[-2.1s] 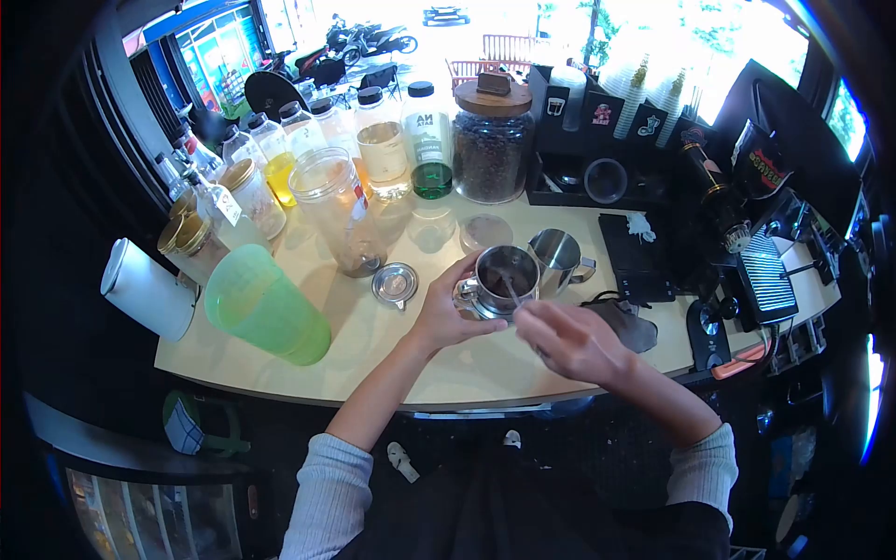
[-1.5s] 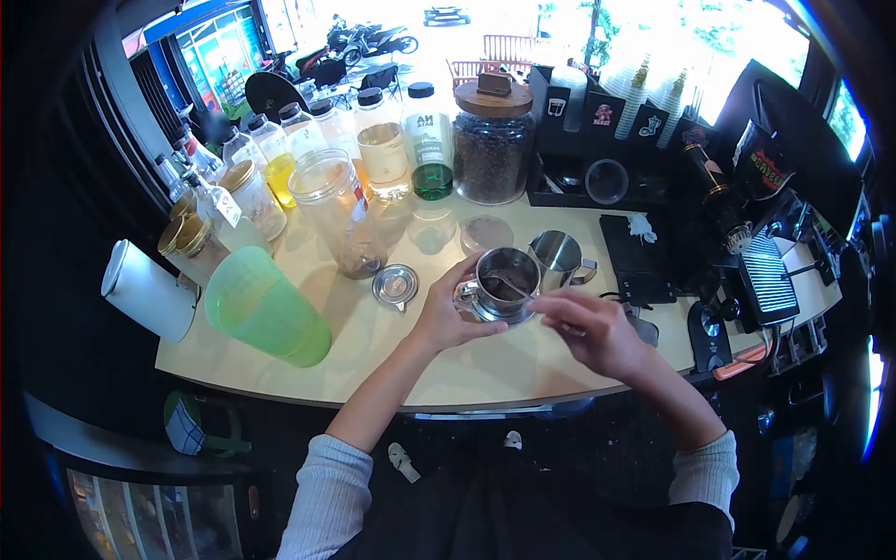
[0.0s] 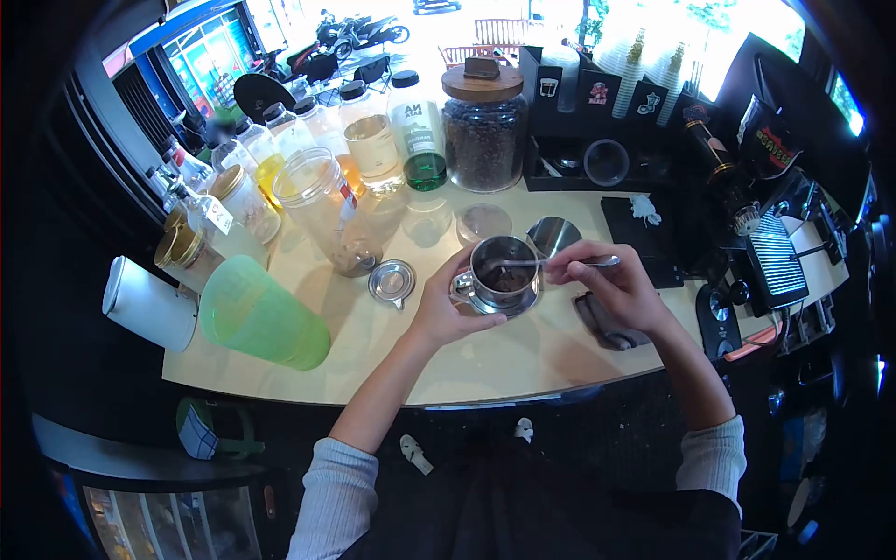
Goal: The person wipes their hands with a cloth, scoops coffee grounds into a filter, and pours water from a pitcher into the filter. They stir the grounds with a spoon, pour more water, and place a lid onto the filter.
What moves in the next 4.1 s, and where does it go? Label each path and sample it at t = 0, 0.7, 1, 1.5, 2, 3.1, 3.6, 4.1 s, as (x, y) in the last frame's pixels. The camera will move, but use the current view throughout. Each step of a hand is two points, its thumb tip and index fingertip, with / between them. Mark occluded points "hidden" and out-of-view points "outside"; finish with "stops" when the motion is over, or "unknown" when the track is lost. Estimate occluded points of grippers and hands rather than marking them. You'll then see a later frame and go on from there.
steel drip coffee filter: (503, 273) (503, 273) (501, 272) (502, 267) (507, 256) stops
metal spoon: (550, 262) (543, 260) (538, 272) (550, 270) (557, 273) (566, 283) (572, 260) (572, 261)
left hand: (503, 322)/(481, 245) (469, 273)/(470, 284) (465, 268)/(472, 286) (460, 254)/(466, 274) (463, 241)/(467, 259) (464, 238)/(464, 253) (472, 243)/(466, 251) (471, 239)/(466, 253)
right hand: (571, 265)/(552, 262) (559, 282)/(551, 267) (554, 294)/(546, 274) (566, 293)/(551, 273) (574, 306)/(560, 284) (585, 303)/(574, 293) (590, 261)/(576, 270) (595, 254)/(580, 268)

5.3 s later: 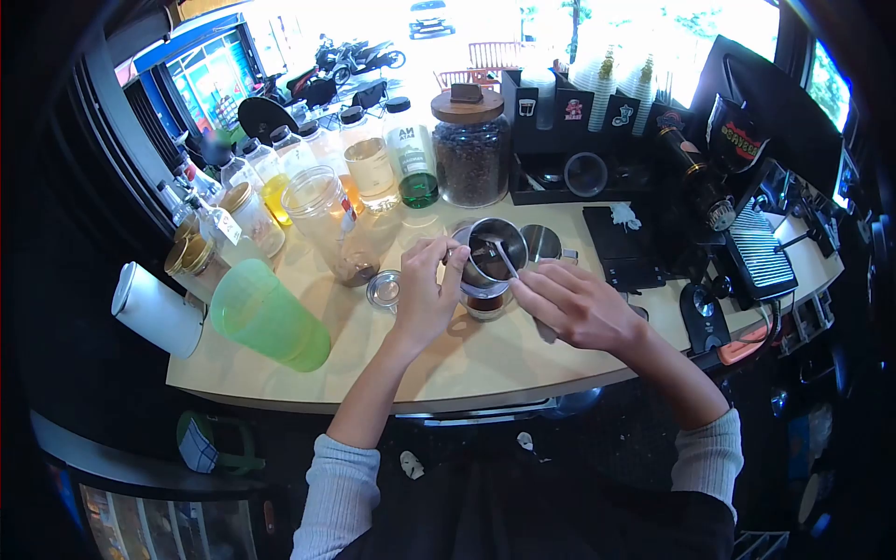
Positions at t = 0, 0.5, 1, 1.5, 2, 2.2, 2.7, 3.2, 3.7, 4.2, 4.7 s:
metal spoon: (514, 273) (520, 280) (526, 284) (525, 280) (522, 269) (521, 265) (521, 271) (519, 266) (528, 266) (526, 282) (538, 283)
left hand: (466, 250)/(460, 253) (474, 256)/(466, 255) (479, 266)/(473, 263) (482, 270)/(473, 266) (488, 273)/(479, 271) (483, 272)/(475, 271) (471, 262)/(471, 266) (462, 257)/(466, 256) (451, 251)/(457, 251) stops
right hand: (539, 314)/(521, 285) (538, 319)/(522, 291) (540, 319)/(529, 290) (539, 319)/(526, 289) (516, 282)/(520, 270) (524, 282)/(531, 267) (533, 292)/(530, 275) (535, 301)/(527, 274) (545, 302)/(527, 272) (538, 316)/(523, 290) (549, 302)/(532, 289)

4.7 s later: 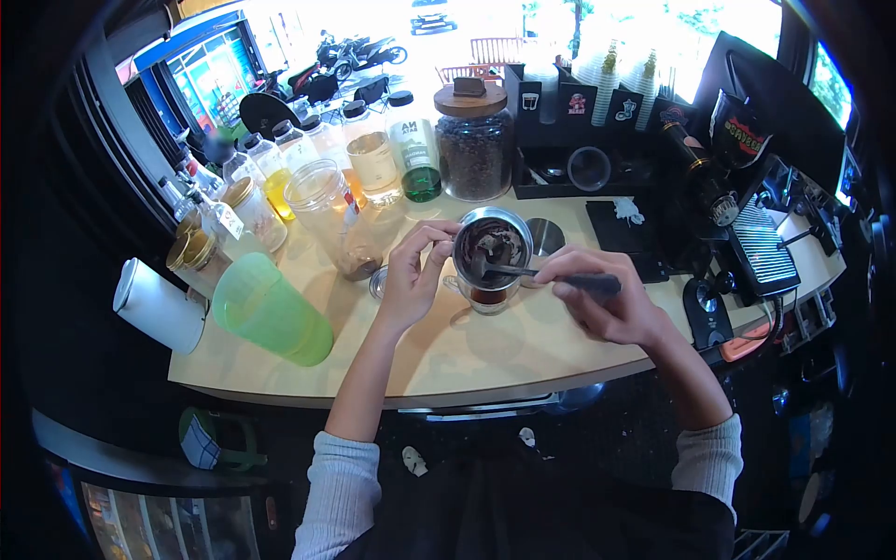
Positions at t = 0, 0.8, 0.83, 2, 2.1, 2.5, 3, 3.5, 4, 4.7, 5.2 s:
steel drip coffee filter: (493, 249) (494, 252) (495, 252) (493, 261) (491, 260) (488, 266) stops
metal spoon: (543, 274) (539, 283) (539, 282) (548, 250) (550, 242) (544, 235) (515, 245) (444, 242) (437, 219) (441, 212) (444, 216)
small steel pitcher: (547, 238) (547, 238) (547, 238) (547, 238) (547, 238) (547, 238) (547, 238) (547, 238) (544, 255) (535, 223) (522, 221)
left hand: (450, 242)/(454, 245) (454, 244)/(458, 246) (455, 245)/(458, 247) (457, 252)/(455, 253) (457, 251)/(456, 252) (453, 251)/(461, 249) (452, 250)/(447, 236) (463, 243)/(460, 237) (453, 225)/(447, 221) (458, 217)/(449, 227) (461, 222)/(453, 231)
right hand: (554, 294)/(537, 281) (549, 299)/(536, 282) (549, 300)/(535, 284) (552, 243)/(542, 259) (558, 233)/(544, 247) (546, 239)/(541, 236) (509, 254)/(512, 247) (552, 231)/(553, 216) (566, 246)/(565, 258) (544, 180)/(554, 194) (519, 184)/(531, 195)

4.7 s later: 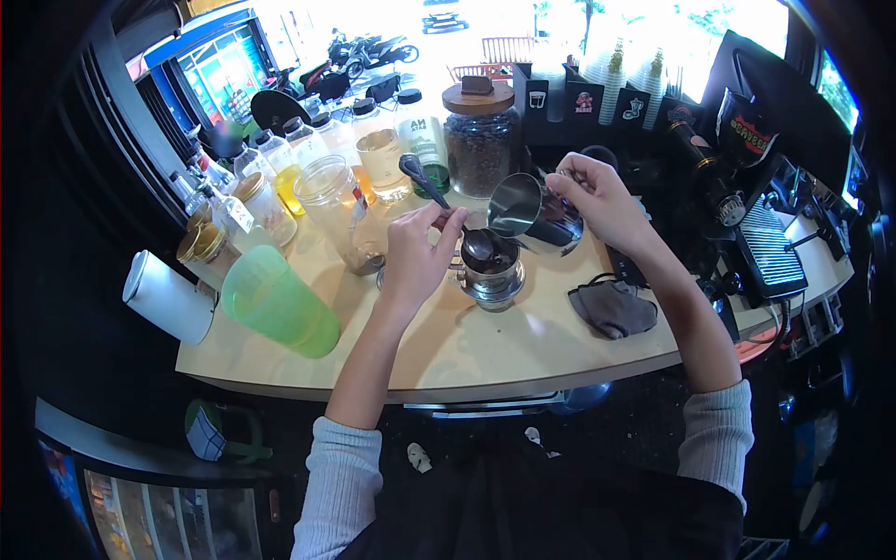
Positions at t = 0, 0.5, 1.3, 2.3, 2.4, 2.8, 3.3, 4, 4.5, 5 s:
metal spoon: (447, 207) (449, 211) (437, 207) (435, 215) (435, 215) (437, 216) (446, 219) (475, 226) (524, 242) (515, 267)
small steel pitcher: (533, 216) (521, 214) (532, 223) (528, 218) (533, 216) (555, 225) (559, 252) (542, 262) stops
left hand: (463, 212)/(454, 221) (466, 217)/(458, 226) (455, 211)/(446, 219) (451, 220)/(443, 224) (452, 220)/(444, 224) (453, 220)/(444, 228) (461, 224)/(450, 227) (487, 233)/(473, 233) (461, 241)/(453, 232) (457, 250)/(458, 254)
right hand: (548, 176)/(557, 190) (523, 180)/(535, 191) (535, 191)/(549, 198) (530, 185)/(548, 194) (535, 186)/(555, 194) (565, 191)/(580, 201) (580, 221)/(582, 235) (562, 230)/(560, 195) (528, 258)/(513, 239) (538, 304)/(520, 284)

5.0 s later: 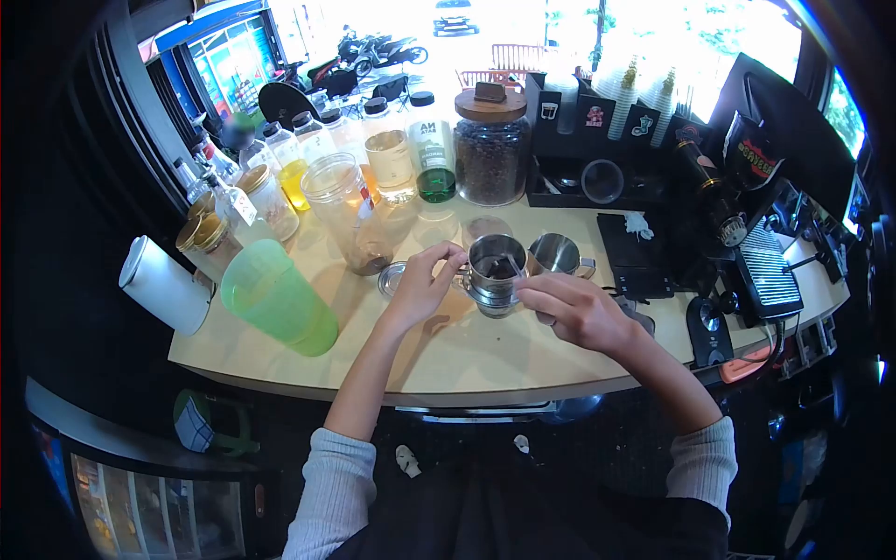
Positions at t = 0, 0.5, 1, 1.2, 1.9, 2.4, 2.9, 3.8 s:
steel drip coffee filter: (496, 270) (496, 269) (497, 258) stops
metal spoon: (521, 277) (522, 283) (524, 269) (532, 261) (543, 251) (545, 243) (544, 245) (539, 251)
right hand: (541, 315)/(526, 295) (535, 319)/(523, 299) (531, 291)/(525, 278) (540, 281)/(533, 272) (558, 241)/(535, 252) (557, 232)/(541, 247) (552, 235)/(538, 247) (552, 242)/(538, 253)

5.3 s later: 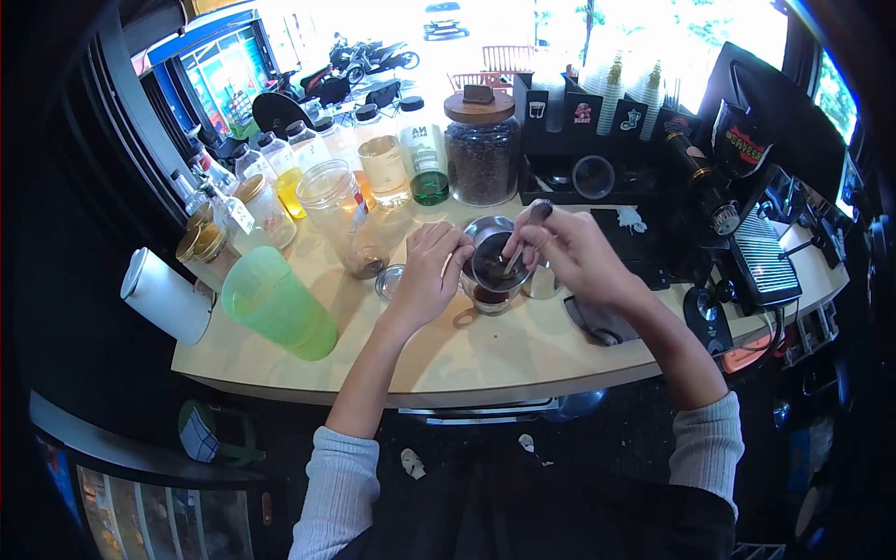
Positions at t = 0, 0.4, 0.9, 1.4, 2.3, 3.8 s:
metal spoon: (525, 241) (531, 236) (529, 241) (524, 235) (523, 241) (542, 259)
right hand: (527, 228)/(519, 233) (535, 219)/(526, 227) (536, 230)/(527, 241) (525, 228)/(517, 240) (529, 222)/(519, 233) (559, 248)/(542, 253)

